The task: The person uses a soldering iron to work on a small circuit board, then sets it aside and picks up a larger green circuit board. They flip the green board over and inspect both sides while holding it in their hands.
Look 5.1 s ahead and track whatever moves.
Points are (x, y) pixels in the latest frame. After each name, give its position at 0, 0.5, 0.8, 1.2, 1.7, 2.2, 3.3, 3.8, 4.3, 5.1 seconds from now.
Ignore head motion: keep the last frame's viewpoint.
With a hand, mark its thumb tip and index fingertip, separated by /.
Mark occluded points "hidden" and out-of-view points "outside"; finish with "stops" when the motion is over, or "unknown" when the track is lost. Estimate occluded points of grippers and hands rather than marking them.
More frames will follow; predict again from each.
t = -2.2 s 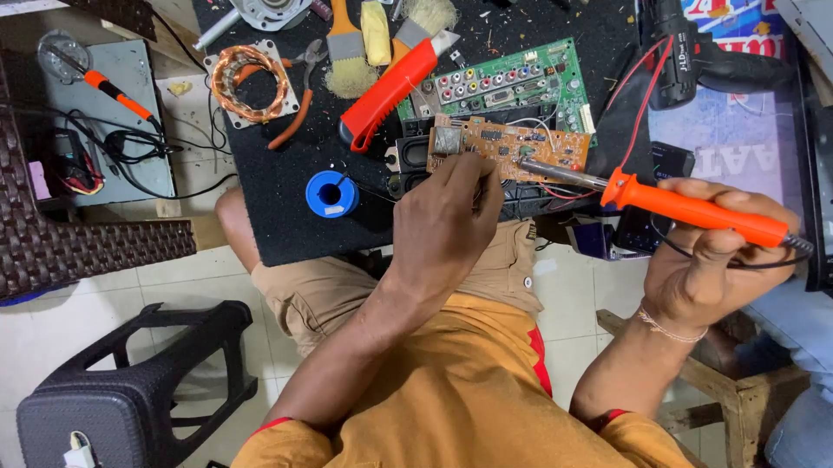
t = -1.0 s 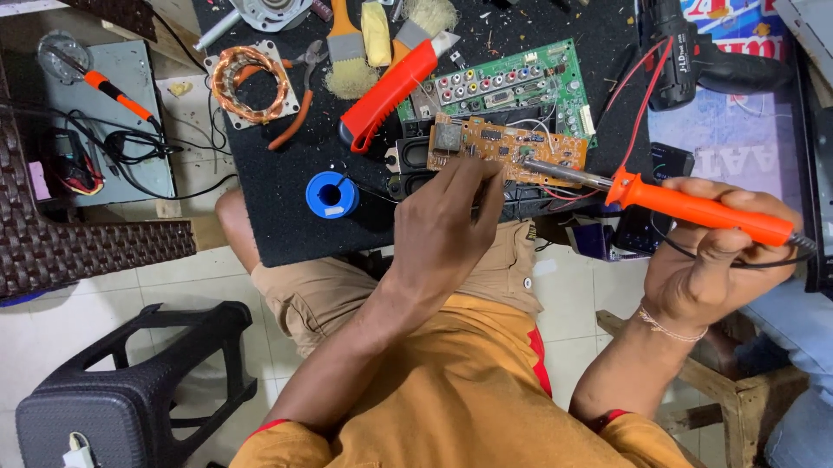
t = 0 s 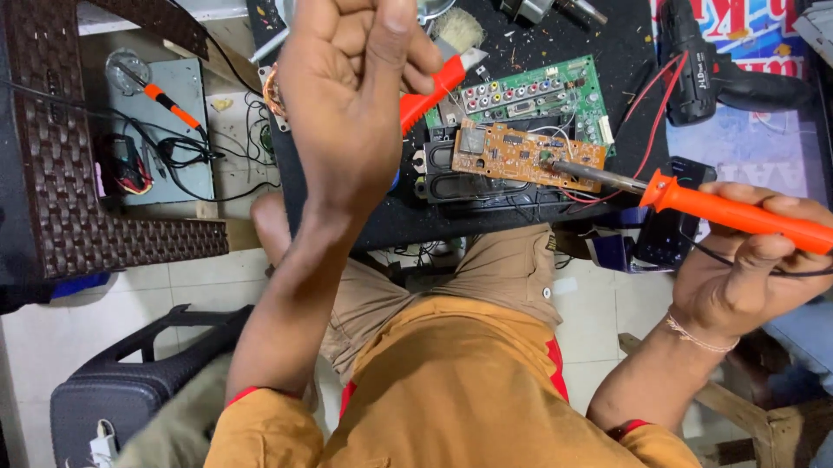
large orange-handled soldering iron: (700, 205) (694, 201) (692, 202) (696, 205) (703, 210) (700, 207) (693, 202) (687, 200) (675, 200) (672, 200)
left hand: (399, 6)/outside (411, 99)/(410, 87) (400, 103)/(401, 89) (393, 116)/(403, 102) (390, 132)/(396, 126) (381, 144)/(398, 155) (465, 197)/(467, 203) (459, 201)/(460, 205) stops
right hand: (777, 239)/(776, 209) (770, 232)/(766, 203) (765, 235)/(765, 206) (765, 241)/(771, 209) (777, 246)/(781, 216) (775, 240)/(777, 211) (767, 234)/(767, 203) (758, 230)/(757, 200) (745, 228)/(743, 199) (739, 228)/(740, 200)

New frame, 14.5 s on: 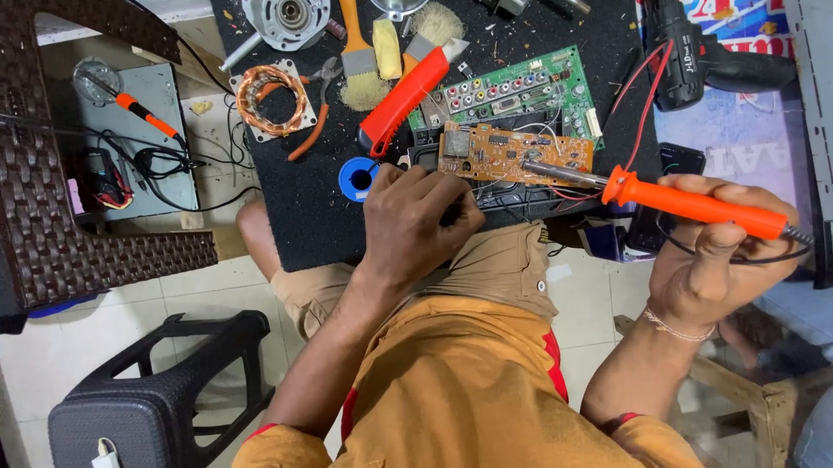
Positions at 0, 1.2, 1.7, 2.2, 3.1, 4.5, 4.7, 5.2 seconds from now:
large orange-handled soldering iron: (659, 196) (661, 198) (665, 199) (670, 199) (674, 203) (711, 190) (722, 180) (702, 176)
left hand: (455, 190)/(457, 204) (461, 187)/(460, 202) (465, 185)/(461, 201) (465, 185)/(459, 200) (464, 185)/(461, 199) (427, 180)/(426, 175) (397, 170)/(398, 165) (392, 170)/(392, 165)
right hand: (723, 232)/(728, 195) (724, 231)/(731, 195) (729, 236)/(736, 198) (737, 234)/(747, 199) (739, 237)/(745, 205) (800, 230)/(799, 197) (804, 221)/(802, 181) (792, 208)/(780, 172)

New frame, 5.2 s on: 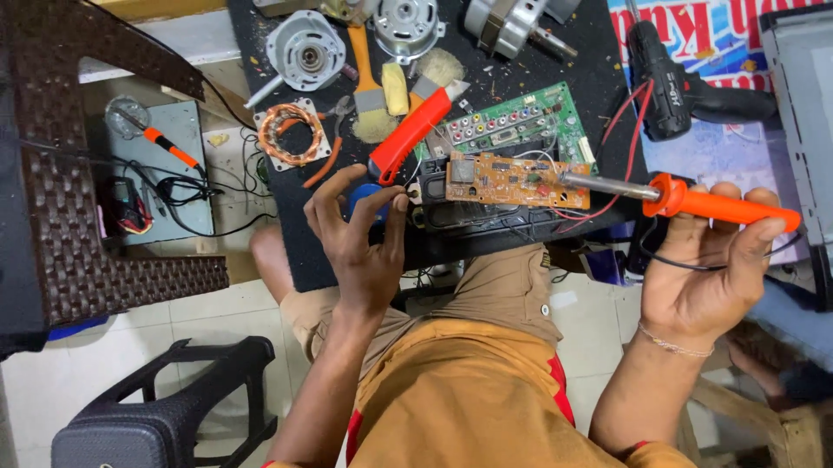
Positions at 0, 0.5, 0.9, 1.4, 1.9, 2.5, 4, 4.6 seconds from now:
large orange-handled soldering iron: (687, 200) (642, 187) (658, 175) (742, 120) outside outside hidden hidden
blue spool of solder wire: (368, 203) (365, 211) (325, 220) stops
left hand: (399, 195)/(399, 191) (389, 212)/(368, 184) (354, 209)/(325, 187) (364, 206)/(323, 181) (361, 204)/(327, 185) (354, 199)/(327, 180) (427, 231)/(385, 190) (477, 208)/(465, 162)
right hand: (771, 229)/(759, 196) (730, 203)/(714, 173) (746, 194)/(731, 164) (812, 168)/(805, 150) outside outside (541, 214)/(564, 152) (543, 206)/(573, 169)

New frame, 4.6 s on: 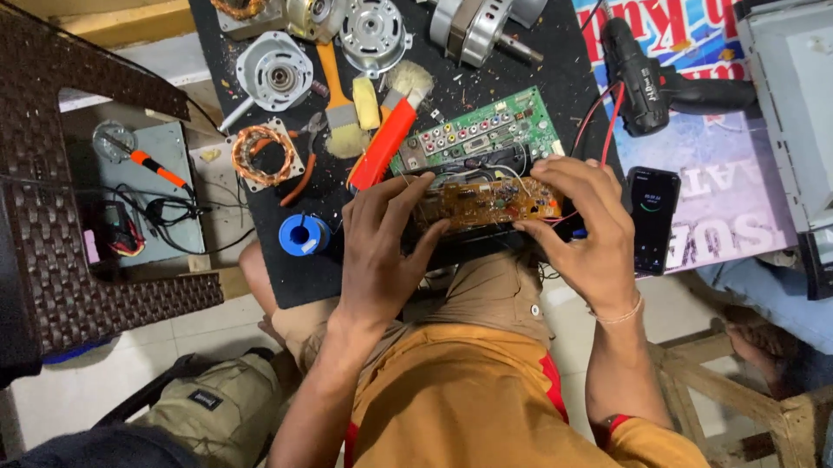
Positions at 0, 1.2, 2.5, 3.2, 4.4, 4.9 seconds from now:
left hand: (446, 222)/(428, 177) (441, 223)/(430, 193) (439, 219)/(428, 194) (439, 222)/(433, 190) (493, 219)/(486, 224) (489, 215)/(487, 219)
right hand: (512, 216)/(537, 178) (489, 216)/(492, 199) (492, 213)/(493, 218) (497, 214)/(498, 214) (506, 206)/(523, 165) (503, 207)/(523, 165)

